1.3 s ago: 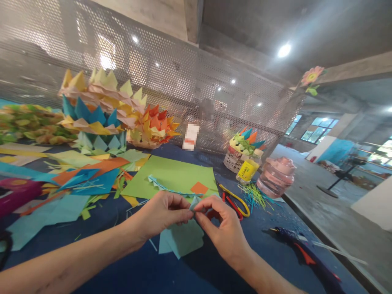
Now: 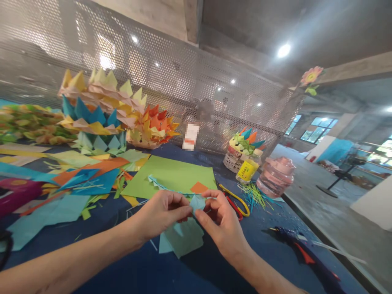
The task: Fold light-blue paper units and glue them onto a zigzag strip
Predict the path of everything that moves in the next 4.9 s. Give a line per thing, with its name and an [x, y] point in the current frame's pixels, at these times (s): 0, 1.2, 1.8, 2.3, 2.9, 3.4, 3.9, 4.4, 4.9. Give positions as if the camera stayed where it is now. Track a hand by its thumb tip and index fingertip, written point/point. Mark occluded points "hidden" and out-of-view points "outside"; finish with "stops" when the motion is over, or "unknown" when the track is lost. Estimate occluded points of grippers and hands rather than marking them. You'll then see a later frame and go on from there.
light-blue folded paper unit: [197, 203] [193, 211] [193, 205] [193, 209] stops
left hand: [198, 211]/[191, 216] [192, 215]/[189, 221] [197, 209]/[190, 217] [198, 218]/[189, 219] [198, 219]/[193, 227] [194, 216]/[189, 217] [198, 216]/[191, 222] [195, 217]/[191, 224] [198, 216]/[190, 226]
right hand: [197, 209]/[202, 197] [194, 217]/[197, 199] [200, 212]/[196, 209] [196, 213]/[196, 219] [199, 215]/[199, 218] [197, 213]/[195, 216] [199, 212]/[196, 212] [200, 218]/[195, 219] [199, 219]/[194, 221]

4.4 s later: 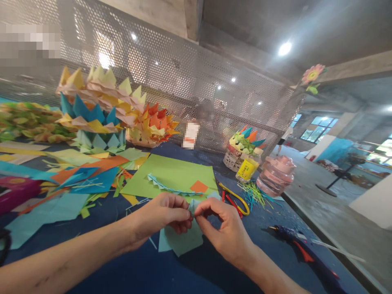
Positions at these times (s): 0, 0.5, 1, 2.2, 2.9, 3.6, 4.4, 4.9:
left hand: [195, 216]/[191, 223] [198, 215]/[190, 225] [195, 213]/[188, 224] [199, 217]/[192, 224] [198, 225]/[191, 223] [197, 218]/[188, 221] stops
right hand: [200, 216]/[195, 218] [199, 218]/[194, 219] [194, 213]/[200, 197] [197, 212]/[197, 212] [199, 211]/[200, 210] [199, 211]/[199, 216] [199, 215]/[196, 215] [201, 218]/[195, 219]

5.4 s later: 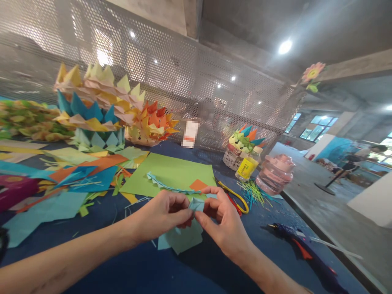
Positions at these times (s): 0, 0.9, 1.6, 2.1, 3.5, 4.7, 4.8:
right hand: [196, 212]/[202, 194] [197, 214]/[198, 199] [197, 212]/[193, 208] [195, 217]/[194, 214] [196, 214]/[195, 213] [199, 216]/[191, 215] [198, 216]/[191, 216]

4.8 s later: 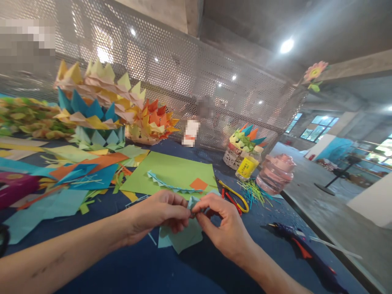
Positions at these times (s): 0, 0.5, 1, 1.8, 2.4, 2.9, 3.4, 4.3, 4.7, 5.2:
left hand: [196, 214]/[190, 222] [196, 213]/[186, 220] [197, 218]/[189, 224] [194, 198]/[190, 202] [198, 206]/[190, 206] [198, 207]/[195, 202] [196, 202]/[193, 204] [195, 203]/[193, 206] [193, 204]/[191, 209] [197, 211]/[198, 209]
right hand: [199, 215]/[192, 215] [192, 216]/[201, 194] [191, 217]/[202, 199] [200, 202]/[196, 204] [196, 206]/[197, 215] [199, 204]/[200, 211] [200, 201]/[200, 206] [199, 206]/[200, 205] [201, 205]/[202, 210] [202, 207]/[205, 216]

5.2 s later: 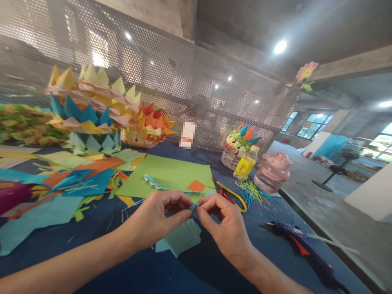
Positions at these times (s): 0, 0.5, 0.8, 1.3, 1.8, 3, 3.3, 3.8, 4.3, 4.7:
light-blue folded paper unit: [194, 207] [192, 207] [192, 207] [193, 205] [191, 208] [192, 210] [192, 210] [191, 211] [192, 220] [190, 214]
left hand: [193, 213]/[195, 211] [191, 209]/[188, 215] [192, 209]/[184, 216] [193, 212]/[192, 206] [192, 210]/[187, 206] [193, 212]/[189, 214] [195, 214]/[189, 209] [191, 214]/[193, 205] [190, 225]/[184, 227] [190, 213]/[183, 217]
right hand: [198, 209]/[202, 218] [196, 207]/[200, 209] [197, 207]/[202, 202] [197, 205]/[200, 204] [194, 211]/[196, 211] [193, 214]/[193, 216] [194, 216]/[192, 217] [188, 216]/[191, 219] [190, 222]/[196, 229] [192, 211]/[189, 216]

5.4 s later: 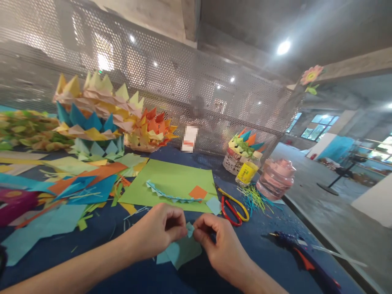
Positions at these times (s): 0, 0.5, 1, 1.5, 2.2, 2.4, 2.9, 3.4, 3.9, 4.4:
light-blue folded paper unit: [190, 230] [190, 225] [184, 237] stops
light-blue zigzag paper strip: [173, 198] [173, 198] [174, 196] [187, 200] [191, 203] [191, 204] [190, 217] [179, 214] [174, 215] [177, 211]
dark-blue glue gun with red trigger: [303, 252] [303, 252] [303, 252] [303, 252] [303, 252] [303, 252] [303, 252] [312, 257] [314, 249] [295, 249]
left hand: [189, 231]/[180, 237] [182, 206]/[182, 212] [156, 187]/[159, 190] [168, 191]/[169, 194] [179, 196]/[179, 199] [182, 202]/[185, 200] [194, 220]/[204, 209] [189, 218]/[190, 210] [186, 214]/[186, 214] [186, 212]/[189, 211]
right hand: [195, 231]/[194, 237] [197, 224]/[197, 231] [198, 223]/[192, 225] [208, 207]/[205, 198] [206, 212]/[205, 206] [206, 212]/[204, 210] [199, 221]/[196, 217] [321, 267]/[321, 265] [322, 274]/[316, 269] [290, 242]/[280, 239]

